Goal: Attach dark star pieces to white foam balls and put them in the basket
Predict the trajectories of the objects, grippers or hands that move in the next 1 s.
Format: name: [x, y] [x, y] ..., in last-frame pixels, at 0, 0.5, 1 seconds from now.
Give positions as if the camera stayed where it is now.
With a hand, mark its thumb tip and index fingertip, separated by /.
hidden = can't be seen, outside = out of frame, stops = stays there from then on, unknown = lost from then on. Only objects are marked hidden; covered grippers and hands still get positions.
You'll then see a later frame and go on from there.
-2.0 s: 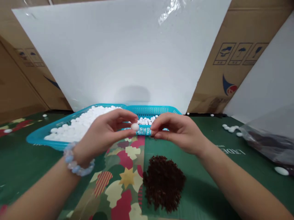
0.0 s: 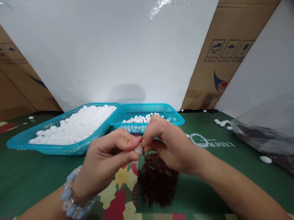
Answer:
white foam ball: [138, 149] [146, 116] [150, 111]
dark brown star piece: [143, 152] [150, 114] [155, 109]
left hand: [140, 153]/[141, 152] [148, 119]/[144, 115] [151, 109]/[152, 104]
right hand: [145, 141]/[151, 152] [156, 114]/[157, 117] [152, 114]/[150, 108]

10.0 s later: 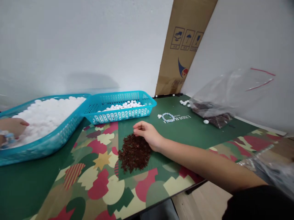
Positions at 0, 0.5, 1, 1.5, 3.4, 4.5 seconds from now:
right hand: [134, 132]/[135, 129] [121, 125]/[121, 124] [114, 136]/[115, 137] [115, 136]/[115, 135] [99, 219]/outside [137, 107]/[128, 106]

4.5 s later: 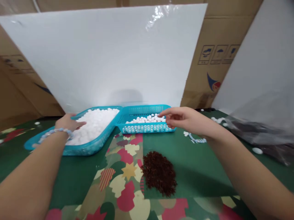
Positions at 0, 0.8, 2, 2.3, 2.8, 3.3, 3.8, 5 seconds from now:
white foam ball: hidden [129, 97] [140, 103] [143, 105] [146, 108] [148, 110] [151, 112] [144, 104]
dark brown star piece: hidden hidden [146, 108] [147, 107] [150, 109] [152, 110] [155, 114] [149, 107]
right hand: [167, 121]/[159, 119] [149, 113]/[149, 109] [150, 113]/[150, 97] [149, 113]/[151, 97] [150, 112]/[153, 98] [152, 110]/[157, 104] [152, 111]/[156, 115] [149, 107]/[151, 110]

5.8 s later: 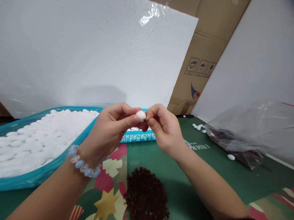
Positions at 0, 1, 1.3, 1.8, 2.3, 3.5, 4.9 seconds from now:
white foam ball: [141, 116] [146, 120] [147, 121] [140, 118] [159, 136] hidden hidden
left hand: [143, 116]/[144, 117] [173, 156]/[175, 156] [150, 123]/[147, 116] [145, 117]/[146, 114] [162, 142]/[159, 137] unknown
right hand: [148, 119]/[151, 122] [150, 111]/[162, 103] [165, 104]/[160, 104] [169, 144]/[160, 147] [172, 202]/[168, 194] outside unknown

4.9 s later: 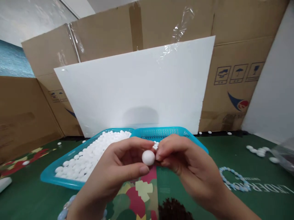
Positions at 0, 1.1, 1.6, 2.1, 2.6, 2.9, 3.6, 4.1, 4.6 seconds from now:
white foam ball: [148, 158] [155, 161] [159, 172] [167, 178] [157, 150] [159, 146] stops
dark brown star piece: [157, 162] [165, 165] [168, 176] [173, 182] [163, 151] [163, 143] [159, 141] hidden hidden
left hand: [152, 167]/[153, 147] [156, 163]/[155, 159] [164, 175]/[164, 181] [174, 185]/[175, 190] [163, 156]/[156, 147] [158, 145]/[158, 146] [162, 148]/[158, 144] [162, 150]/[155, 139] [159, 147]/[151, 134]
right hand: [160, 157]/[160, 163] [166, 157]/[180, 168] [169, 161]/[170, 168] [177, 169]/[157, 168] [164, 150]/[163, 154] [163, 144]/[161, 145] [160, 148]/[157, 147] [161, 149]/[159, 152] [158, 150]/[158, 149]

